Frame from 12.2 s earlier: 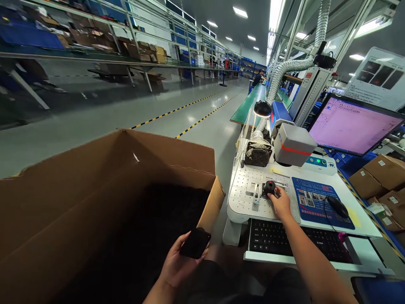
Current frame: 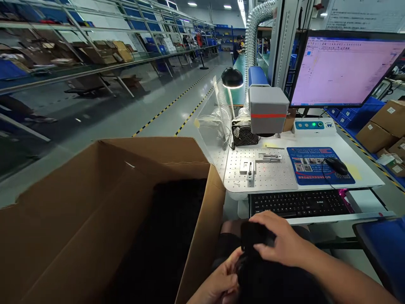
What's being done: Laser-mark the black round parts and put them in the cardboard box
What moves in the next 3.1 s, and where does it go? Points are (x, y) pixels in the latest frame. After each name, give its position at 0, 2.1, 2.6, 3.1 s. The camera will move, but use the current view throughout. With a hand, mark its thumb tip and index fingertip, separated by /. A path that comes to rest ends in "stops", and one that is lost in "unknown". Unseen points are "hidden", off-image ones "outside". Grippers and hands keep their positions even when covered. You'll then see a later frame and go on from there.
black round plastic part: (254, 235) (260, 165) stops
black round plastic part: (246, 267) (195, 238) (196, 238) (191, 236)
left hand: (234, 278)/(247, 253) (181, 240)/(189, 229) (184, 239)/(191, 231) (182, 240)/(183, 240)
right hand: (259, 246)/(250, 222) (262, 170)/(263, 166) (283, 198)/(282, 190) (285, 219)/(278, 211)

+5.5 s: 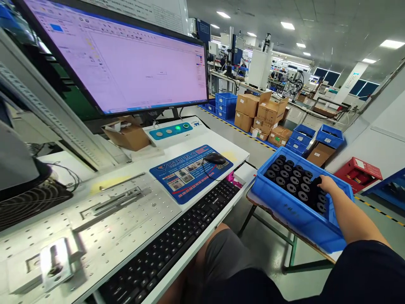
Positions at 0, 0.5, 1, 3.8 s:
black round plastic part: hidden hidden outside (58, 257)

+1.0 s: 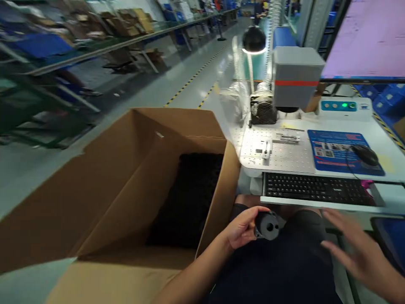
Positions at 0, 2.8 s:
black round plastic part: (267, 225) (275, 141)
right hand: (332, 243)/(330, 217) (287, 192)/(285, 185)

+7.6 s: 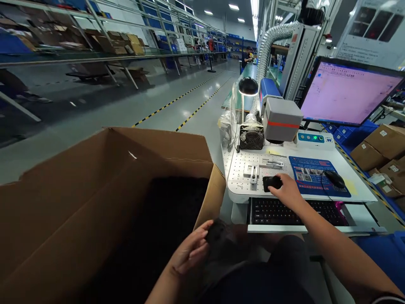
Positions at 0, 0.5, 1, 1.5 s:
black round plastic part: (271, 183) (264, 169) stops
black round plastic part: (216, 234) (203, 234) (203, 233) (205, 230)
left hand: (208, 233)/(213, 224) (193, 233)/(199, 224) (191, 231)/(198, 222) (194, 230)/(200, 221)
right hand: (271, 189)/(274, 178) (260, 171)/(265, 168) (265, 176)/(272, 167) (266, 177)/(274, 168)

